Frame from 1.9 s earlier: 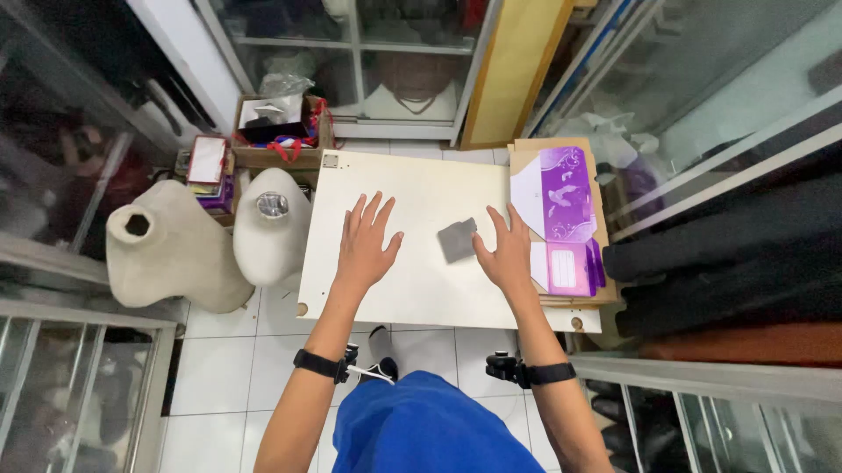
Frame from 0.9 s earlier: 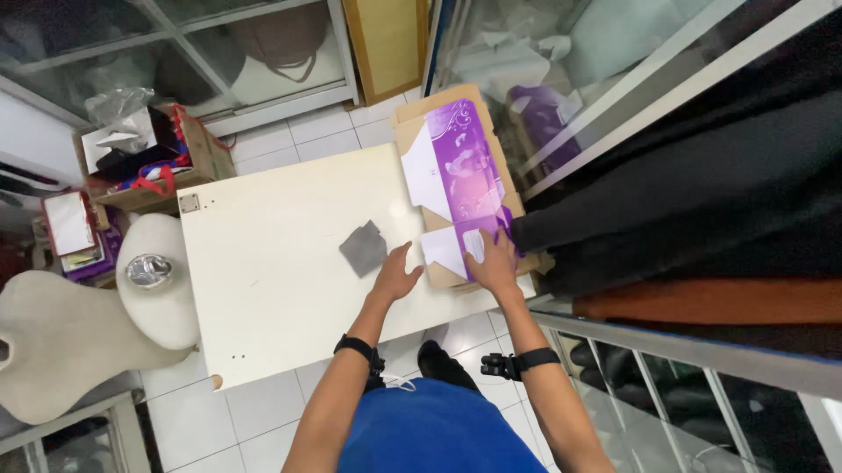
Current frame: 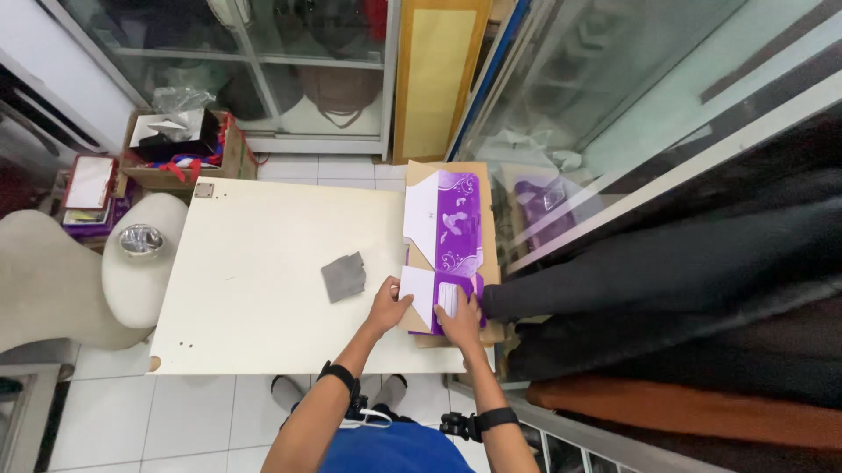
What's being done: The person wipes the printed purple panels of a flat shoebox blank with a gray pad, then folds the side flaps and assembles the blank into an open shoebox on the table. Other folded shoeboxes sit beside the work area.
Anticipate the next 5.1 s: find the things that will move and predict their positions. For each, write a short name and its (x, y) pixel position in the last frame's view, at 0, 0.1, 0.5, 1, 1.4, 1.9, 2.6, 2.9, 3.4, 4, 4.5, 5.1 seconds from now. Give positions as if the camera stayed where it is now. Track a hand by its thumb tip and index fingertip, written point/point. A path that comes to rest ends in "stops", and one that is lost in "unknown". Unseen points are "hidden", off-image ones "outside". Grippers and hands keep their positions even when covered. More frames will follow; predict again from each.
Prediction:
purple and white cardboard shoebox blank: (454, 252) (450, 248) (390, 221) (274, 209) (227, 222) (227, 261) (228, 265) (233, 264) (296, 265) (298, 256) stops
gray wiping pad: (343, 277) (343, 277) (343, 277) (343, 277) (343, 277) (335, 278) (323, 279) (318, 280) (297, 279) (286, 269) (276, 221) (254, 250)
left hand: (412, 295)/(405, 288) (407, 291)/(401, 283) (325, 271)/(322, 261) (188, 284)/(189, 270) (138, 299)/(136, 284) (170, 318)/(149, 305) (199, 344)/(190, 307) (204, 350)/(199, 309) (250, 345)/(255, 307) (242, 265)/(230, 238) (228, 252)/(232, 234) (228, 256)/(227, 234)
right hand: (436, 308)/(461, 285) (433, 305)/(458, 284) (383, 291)/(406, 266) (305, 267)/(286, 270) (261, 294)/(265, 291) (272, 295)/(276, 296) (271, 274)/(287, 278) (309, 286)/(324, 287) (296, 286)/(308, 275) (269, 284)/(279, 256) (262, 230)/(269, 206) (238, 262)/(244, 236)

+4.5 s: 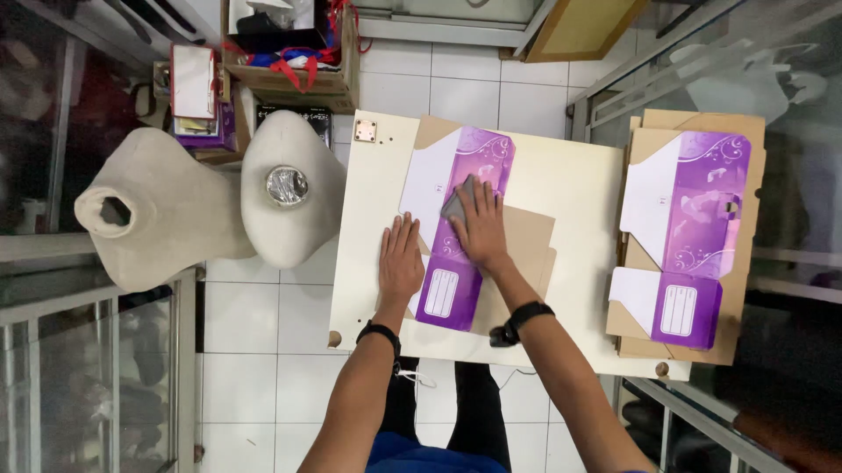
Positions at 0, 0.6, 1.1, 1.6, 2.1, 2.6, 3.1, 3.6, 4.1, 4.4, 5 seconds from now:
gray wiping pad: (464, 202) (440, 241) (442, 163) (424, 188) (422, 204) (449, 142) (425, 157) (425, 154) (461, 187) (461, 171) (461, 126)
left hand: (414, 245)/(415, 220) (410, 246)/(405, 217) (409, 244)/(401, 214) (409, 242)/(396, 212) (409, 241)/(394, 214) (410, 240)/(403, 216) (416, 242)/(409, 216) (420, 245)/(412, 215) (440, 221)/(420, 182) (443, 230)/(418, 153) (442, 238)/(414, 154)
right hand: (452, 218)/(460, 185) (427, 259)/(431, 226) (428, 177)/(439, 144) (411, 205)/(414, 171) (406, 226)/(406, 195) (431, 158)/(440, 126) (413, 173)/(413, 141) (411, 171)/(411, 139) (448, 200)/(454, 168) (446, 190)/(451, 157) (445, 135)/(456, 108)

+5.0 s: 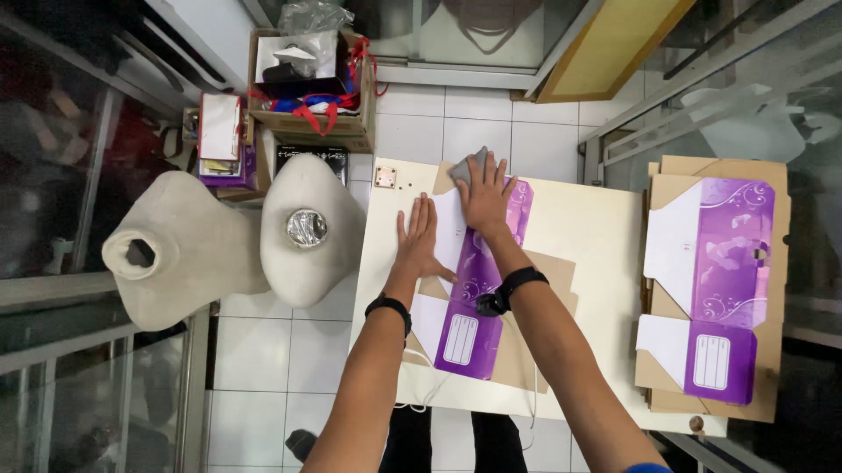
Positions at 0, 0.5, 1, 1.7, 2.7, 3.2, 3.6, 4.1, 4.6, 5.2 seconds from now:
gray wiping pad: (474, 173) (487, 185) (503, 178) (508, 206) (483, 181) (480, 275) (495, 185) (478, 289) (462, 179) (482, 255)
right hand: (458, 182)/(469, 156) (467, 195)/(482, 167) (483, 183)/(510, 159) (491, 214)/(517, 188) (464, 193)/(480, 163) (463, 290)/(471, 259) (477, 193)/(488, 167) (467, 307)/(475, 278) (445, 194)/(454, 164) (469, 265)/(476, 235)

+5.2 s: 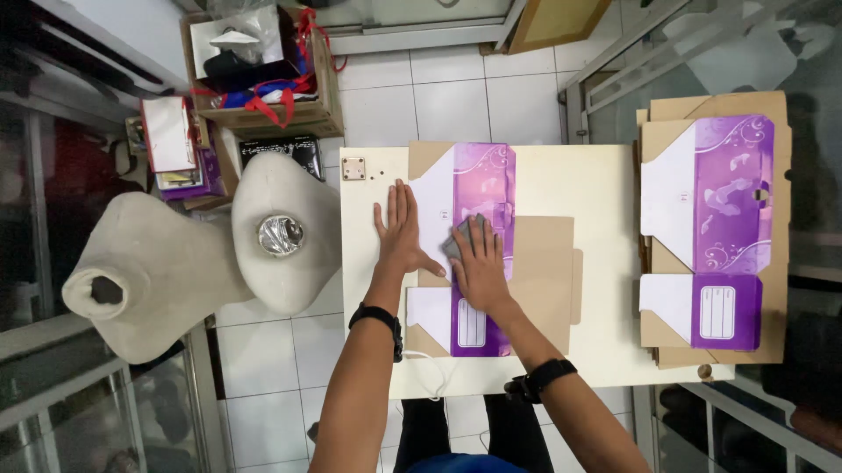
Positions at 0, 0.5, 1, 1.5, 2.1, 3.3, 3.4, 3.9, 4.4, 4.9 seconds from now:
purple and white cardboard shoebox blank: (483, 250) (483, 250) (483, 250) (483, 250) (483, 250) (492, 264) (492, 266) (487, 254) stops
gray wiping pad: (466, 242) (426, 147) (424, 163) (493, 154) (501, 269) (507, 305) (506, 308) (500, 310) (543, 337) (534, 269)
left hand: (443, 280)/(404, 186) (438, 279)/(399, 186) (441, 282)/(403, 189) (444, 277)/(404, 189) (448, 272)/(424, 189) (464, 312)/(448, 219) (466, 313)/(460, 233) (470, 305)/(459, 270) (484, 300)/(470, 271) (503, 298)/(498, 264)
right hand: (454, 255)/(457, 221) (411, 164)/(413, 131) (410, 182)/(407, 150) (478, 164)/(487, 134) (483, 283)/(495, 250) (490, 323)/(501, 289) (490, 324)/(500, 291) (485, 329)/(492, 294) (527, 348)/(544, 318) (518, 278)/(524, 247)

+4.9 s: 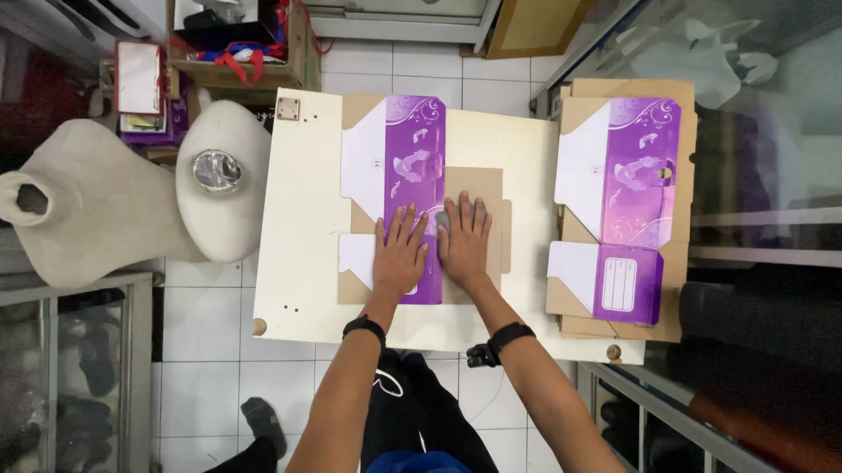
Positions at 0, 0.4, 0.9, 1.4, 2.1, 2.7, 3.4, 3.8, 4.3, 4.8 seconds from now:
purple and white cardboard shoebox blank: (413, 202) (413, 202) (413, 202) (413, 202) (413, 202) (413, 202) (413, 202) (413, 202) (413, 202) (415, 165)
gray wiping pad: (457, 221) (449, 170) (475, 274) (479, 170) (458, 216) (461, 199) (458, 190) (456, 189) (448, 285) (448, 248)
right hand: (441, 228)/(449, 200) (434, 178)/(443, 152) (461, 284)/(473, 255) (464, 175)/(477, 148) (442, 223)/(450, 194) (444, 208)/(455, 181) (442, 195)/(458, 167) (440, 196)/(457, 168) (429, 294)/(446, 263) (428, 257)/(441, 226)

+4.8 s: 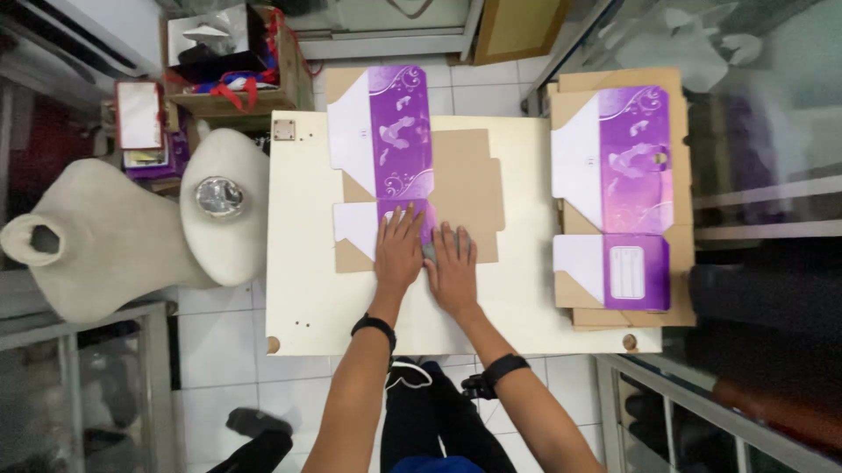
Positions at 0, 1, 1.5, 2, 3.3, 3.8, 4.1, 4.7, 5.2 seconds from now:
gray wiping pad: (443, 248) (455, 222) (463, 249) (372, 236) (344, 209) (399, 249) (401, 248) (378, 187) (351, 180)
left hand: (417, 237)/(420, 212) (412, 232)/(417, 208) (423, 234)/(418, 212) (367, 240)/(352, 212) (356, 219)/(337, 189) (420, 265)/(406, 233) (418, 263)/(404, 229) (395, 193)/(370, 165) (369, 188)/(344, 158)
right hand: (424, 259)/(435, 227) (444, 233)/(449, 202) (459, 242)/(466, 228) (409, 210)/(416, 187) (409, 211)/(411, 199) (419, 211)/(412, 197) (416, 211)/(416, 190) (414, 213)/(416, 191) (402, 215)/(402, 198)

